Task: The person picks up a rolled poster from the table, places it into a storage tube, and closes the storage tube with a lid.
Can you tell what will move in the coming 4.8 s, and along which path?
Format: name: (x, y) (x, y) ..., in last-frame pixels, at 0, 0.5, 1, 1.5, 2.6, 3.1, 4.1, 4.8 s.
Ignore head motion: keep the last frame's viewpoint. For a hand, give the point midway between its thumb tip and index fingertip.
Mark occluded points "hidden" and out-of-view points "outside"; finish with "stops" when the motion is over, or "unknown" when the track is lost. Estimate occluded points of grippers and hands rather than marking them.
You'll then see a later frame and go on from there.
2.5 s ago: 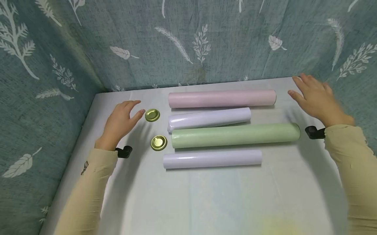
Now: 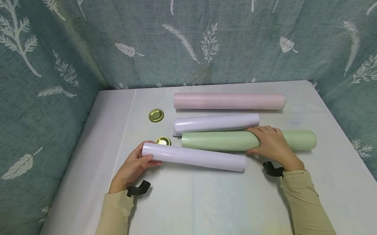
white rolled poster: (194, 157) (180, 155) (163, 149) (148, 146) (136, 144) (137, 143) (142, 145) (146, 146)
green storage tube: (249, 140) (250, 135) (253, 133) (256, 132) (256, 134) (255, 136) (254, 141) (254, 143)
left hand: (150, 150) (138, 145) (120, 141) (103, 141) (90, 143) (90, 142) (97, 141) (102, 140)
right hand: (241, 141) (246, 137) (251, 134) (255, 133) (255, 134) (252, 137) (248, 141) (247, 143)

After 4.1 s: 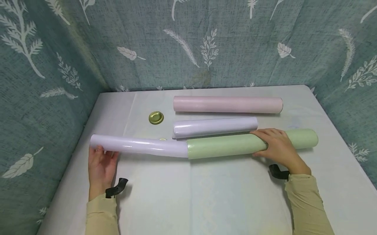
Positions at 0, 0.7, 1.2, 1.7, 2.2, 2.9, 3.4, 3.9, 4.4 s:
white rolled poster: (142, 146) (146, 147) (149, 147) (150, 148) (151, 148) (151, 147) (152, 147) (154, 147) (156, 148)
left hand: (97, 142) (103, 141) (104, 142) (103, 142) (105, 142) (107, 142) (107, 142) (111, 142) (114, 142)

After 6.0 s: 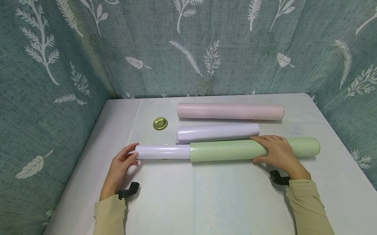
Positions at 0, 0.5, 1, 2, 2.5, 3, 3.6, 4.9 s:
white rolled poster: (166, 152) (168, 152) (168, 152) (170, 153) (171, 153) (172, 154) (174, 155) (176, 155)
left hand: (134, 148) (136, 148) (139, 149) (142, 150) (145, 151) (147, 151) (150, 152) (157, 155)

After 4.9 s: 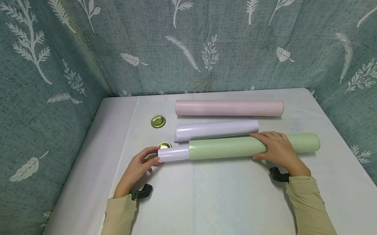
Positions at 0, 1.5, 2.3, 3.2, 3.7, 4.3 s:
white rolled poster: (174, 154) (180, 153) (185, 151) hidden hidden hidden
left hand: (155, 154) (165, 153) (175, 151) (181, 154) stops

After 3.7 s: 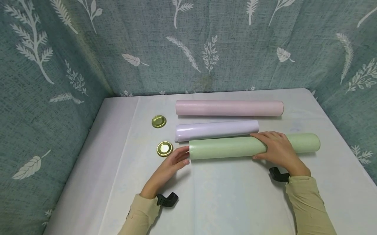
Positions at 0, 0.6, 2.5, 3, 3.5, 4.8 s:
gold metal lid: (165, 149) (165, 149) (166, 151) (168, 156) (167, 155) (165, 153)
left hand: (185, 154) (184, 155) (167, 149) (169, 156) (169, 152) (165, 153)

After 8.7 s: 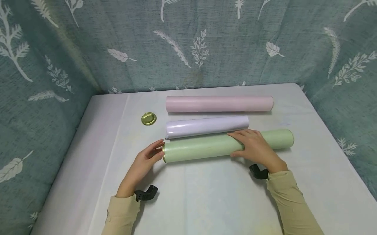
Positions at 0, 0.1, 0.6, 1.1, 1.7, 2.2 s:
left hand: (159, 146) (156, 146) (153, 135) (158, 116) (165, 120) (166, 123)
right hand: (225, 145) (225, 144) (229, 139) (231, 124) (218, 106) (213, 101)

